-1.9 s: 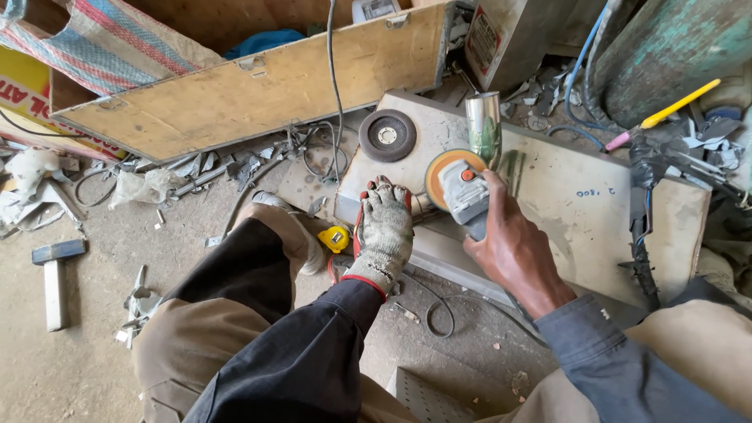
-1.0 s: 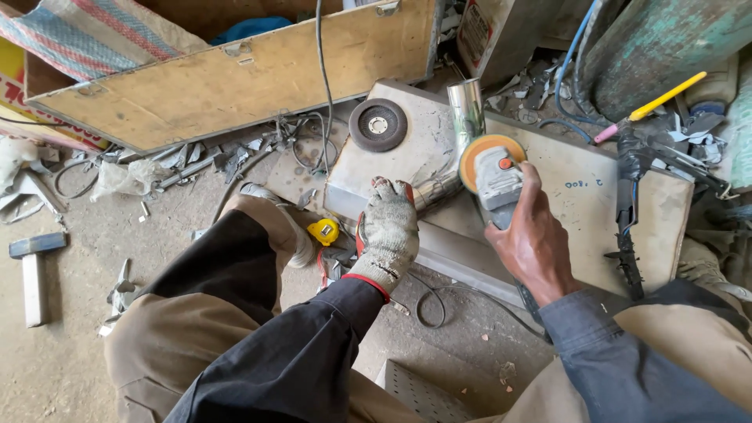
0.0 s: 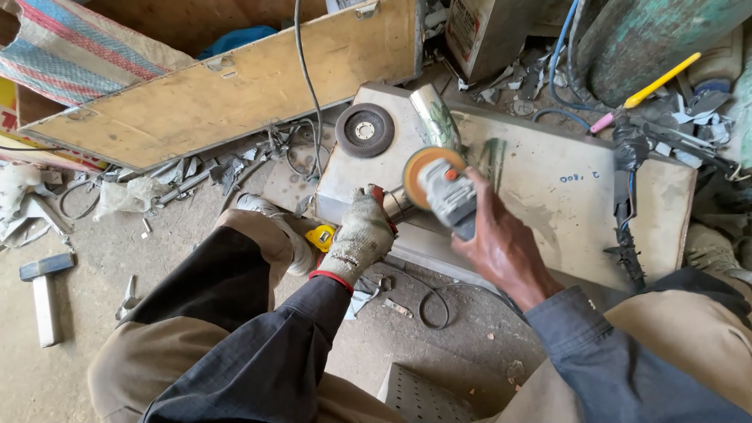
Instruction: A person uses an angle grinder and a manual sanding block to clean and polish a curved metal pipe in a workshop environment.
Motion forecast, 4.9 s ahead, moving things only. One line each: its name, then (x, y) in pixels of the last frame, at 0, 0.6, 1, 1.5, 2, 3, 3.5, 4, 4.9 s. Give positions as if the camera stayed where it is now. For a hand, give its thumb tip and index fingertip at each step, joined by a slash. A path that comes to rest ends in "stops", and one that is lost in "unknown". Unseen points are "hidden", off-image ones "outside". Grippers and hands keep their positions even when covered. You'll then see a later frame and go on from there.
angle grinder with orange disc: (456, 209) (482, 185) (481, 181) (479, 188) (479, 188) (511, 175) (465, 194) (459, 181) (467, 165)
curved shiny metal pipe: (439, 170) (443, 170) (444, 168) (444, 170) (443, 167) (394, 176) (387, 187) (391, 187) (414, 181)
left hand: (392, 220)/(378, 199) (394, 226)/(374, 199) (396, 218)/(379, 198) (397, 227)/(378, 199) (396, 223)/(378, 199) (354, 131)/(322, 105) (345, 128)/(324, 107) (360, 133)/(342, 104) (407, 153)/(379, 107)
right hand: (466, 235)/(474, 173) (485, 216)/(497, 154) (480, 212)/(497, 149) (482, 217)/(497, 151) (486, 220)/(497, 159) (505, 207)/(534, 135) (472, 223)/(477, 156) (466, 211)/(472, 141) (480, 191)/(475, 134)

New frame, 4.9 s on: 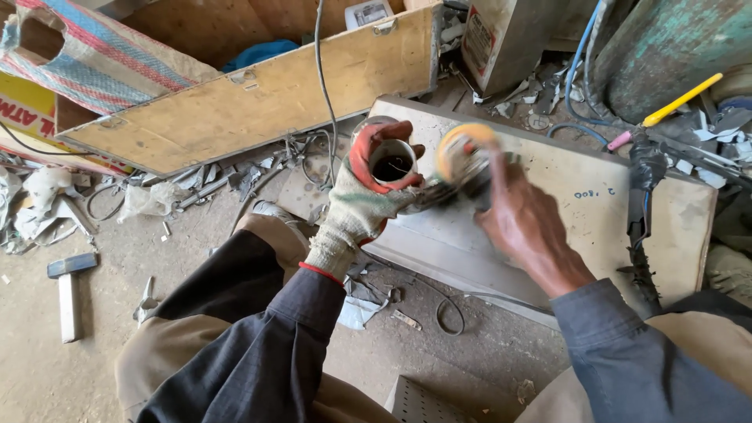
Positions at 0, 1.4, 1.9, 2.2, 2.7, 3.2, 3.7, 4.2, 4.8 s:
angle grinder with orange disc: (481, 180) (480, 203) (523, 195) (498, 207) (472, 215) (486, 194) (456, 232) (448, 222) (451, 233)
curved shiny metal pipe: (428, 195) (427, 231) (411, 204) (414, 197) (420, 210) (425, 206) (418, 212) (414, 212) (412, 208)
left hand: (421, 167)/(395, 121) (452, 256)/(458, 191) (405, 253)/(382, 247) (415, 258)/(414, 257) (417, 273)/(407, 257) (430, 276)/(415, 263) (420, 284)/(406, 271) (422, 284)/(406, 271) (419, 269)/(408, 262)
right hand: (494, 206)/(490, 150) (486, 238)/(494, 163) (522, 230)/(549, 152) (504, 234)/(512, 157) (486, 237)/(476, 173) (495, 230)/(489, 161) (473, 262)/(458, 194) (460, 256)/(448, 186) (470, 262)/(454, 195)

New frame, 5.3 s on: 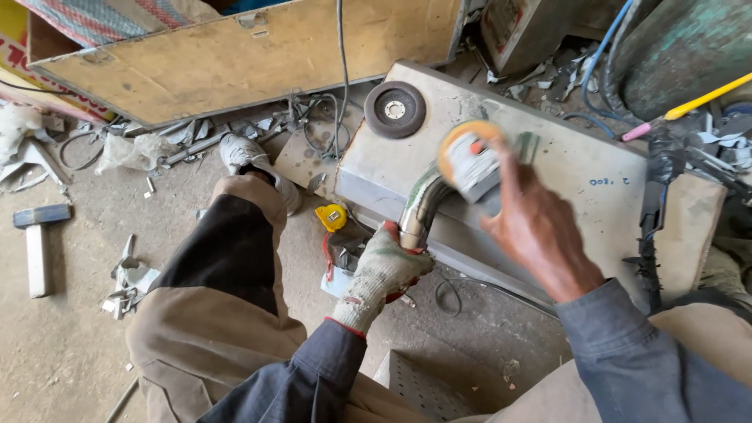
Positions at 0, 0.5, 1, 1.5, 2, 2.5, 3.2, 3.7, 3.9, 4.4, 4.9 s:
angle grinder with orange disc: (482, 181) (468, 192) (562, 173) (570, 171) (568, 188) (564, 191) (539, 183) (491, 170) (476, 175) (433, 208) (440, 197)
curved shiny metal pipe: (430, 187) (427, 186) (437, 179) (425, 167) (424, 168) (427, 166) (428, 166) (423, 171) (419, 175) stops
left hand: (428, 259)/(410, 246) (428, 255)/(413, 247) (425, 263)/(410, 246) (432, 250)/(412, 236) (432, 249)/(413, 242) (436, 243)/(418, 242) (437, 242)/(420, 246) (432, 255)/(416, 249) (432, 254)/(415, 248) (428, 256)/(412, 250) (423, 255)/(406, 248)
right hand: (492, 220)/(495, 150) (474, 225)/(480, 152) (540, 209)/(576, 145) (551, 205)/(605, 127) (555, 216)/(594, 150) (560, 224)/(595, 153) (537, 219)/(566, 150) (494, 206)/(514, 138) (479, 204)/(497, 139) (452, 232)/(439, 162) (456, 220)/(454, 152)

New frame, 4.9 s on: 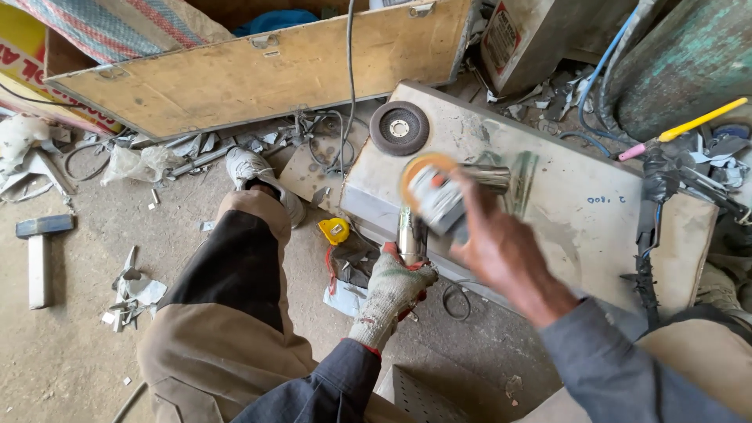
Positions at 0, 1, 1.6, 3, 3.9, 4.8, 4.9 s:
angle grinder with orange disc: (445, 213) (488, 175) (529, 185) (522, 202) (536, 211) (601, 205) (597, 204)
curved shiny metal pipe: (419, 193) (422, 186) (443, 168) (446, 146) (461, 166) (484, 156) (484, 161)
left hand: (428, 269)/(411, 261) (415, 251)/(423, 249) (431, 253)/(409, 236) (423, 211)/(404, 192) (432, 223)/(416, 192) (414, 205)/(410, 170) (400, 190)/(402, 151)
right hand: (461, 235)/(460, 170) (487, 209)/(498, 142) (522, 226)/(550, 142) (506, 232)/(556, 159) (511, 240)/(570, 174) (561, 229)/(637, 165) (559, 226)/(636, 162)

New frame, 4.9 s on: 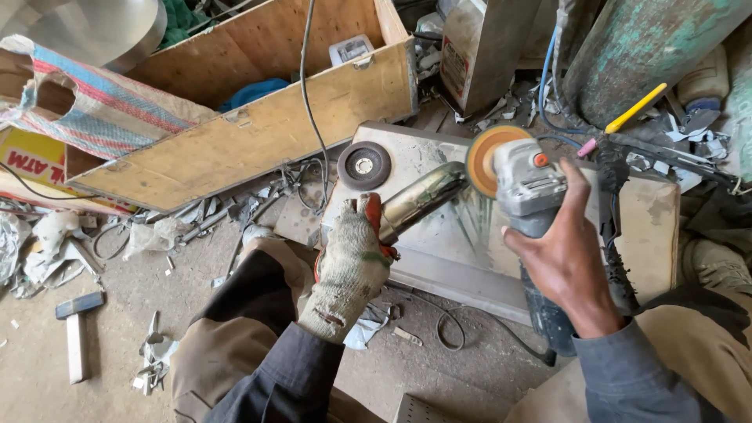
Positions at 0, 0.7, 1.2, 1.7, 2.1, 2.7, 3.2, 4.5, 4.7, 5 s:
angle grinder with orange disc: (533, 208) (460, 243) (489, 230) (521, 217) (516, 236) (491, 255) (506, 252) (454, 246) (455, 246) (507, 212)
curved shiny metal pipe: (432, 186) (393, 217) (413, 202) (442, 190) (445, 193) (435, 182) (440, 187) (424, 201) (426, 202) (438, 206)
left hand: (361, 226)/(358, 190) (388, 248)/(377, 213) (392, 255)/(380, 214) (389, 252)/(386, 216) (399, 247)/(391, 217) (408, 243)/(390, 215) (393, 244)/(372, 208) (402, 273)/(379, 247) (396, 286)/(376, 248) (397, 279)/(384, 255)
right hand: (504, 234)/(559, 164) (456, 275)/(483, 201) (471, 264)/(505, 193) (495, 250)/(539, 183) (494, 273)/(535, 202) (480, 292)/(514, 217) (494, 288)/(525, 219) (468, 270)/(464, 211) (466, 275)/(465, 211) (501, 247)/(524, 180)

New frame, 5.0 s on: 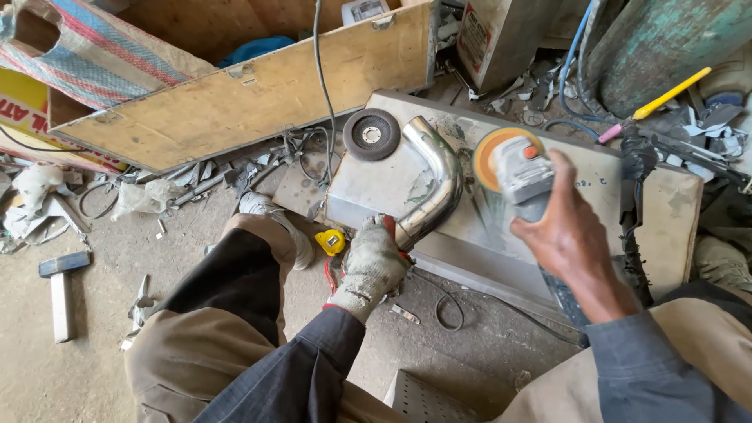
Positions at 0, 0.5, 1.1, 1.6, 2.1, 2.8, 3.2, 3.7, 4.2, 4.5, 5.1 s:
angle grinder with orange disc: (529, 192) (488, 205) (479, 225) (490, 198) (479, 205) (511, 203) (492, 205) (481, 211) (512, 201) (466, 222) (497, 212)
left hand: (401, 255)/(388, 230) (416, 250)/(397, 223) (414, 233)/(398, 223) (418, 253)/(394, 219) (417, 249)/(392, 217) (416, 250)/(382, 208) (411, 237)/(386, 218) (408, 244)/(393, 224) (414, 249)/(394, 232) (409, 245)/(392, 218) (414, 247)/(397, 224)
right hand: (519, 228)/(550, 159) (498, 237)/(510, 174) (489, 255)/(498, 197) (494, 228)/(505, 168) (489, 235)/(497, 176) (503, 238)/(532, 174) (498, 236)/(509, 173) (492, 241)/(501, 178) (516, 237)/(533, 169) (478, 248)/(483, 184) (506, 241)/(519, 182)

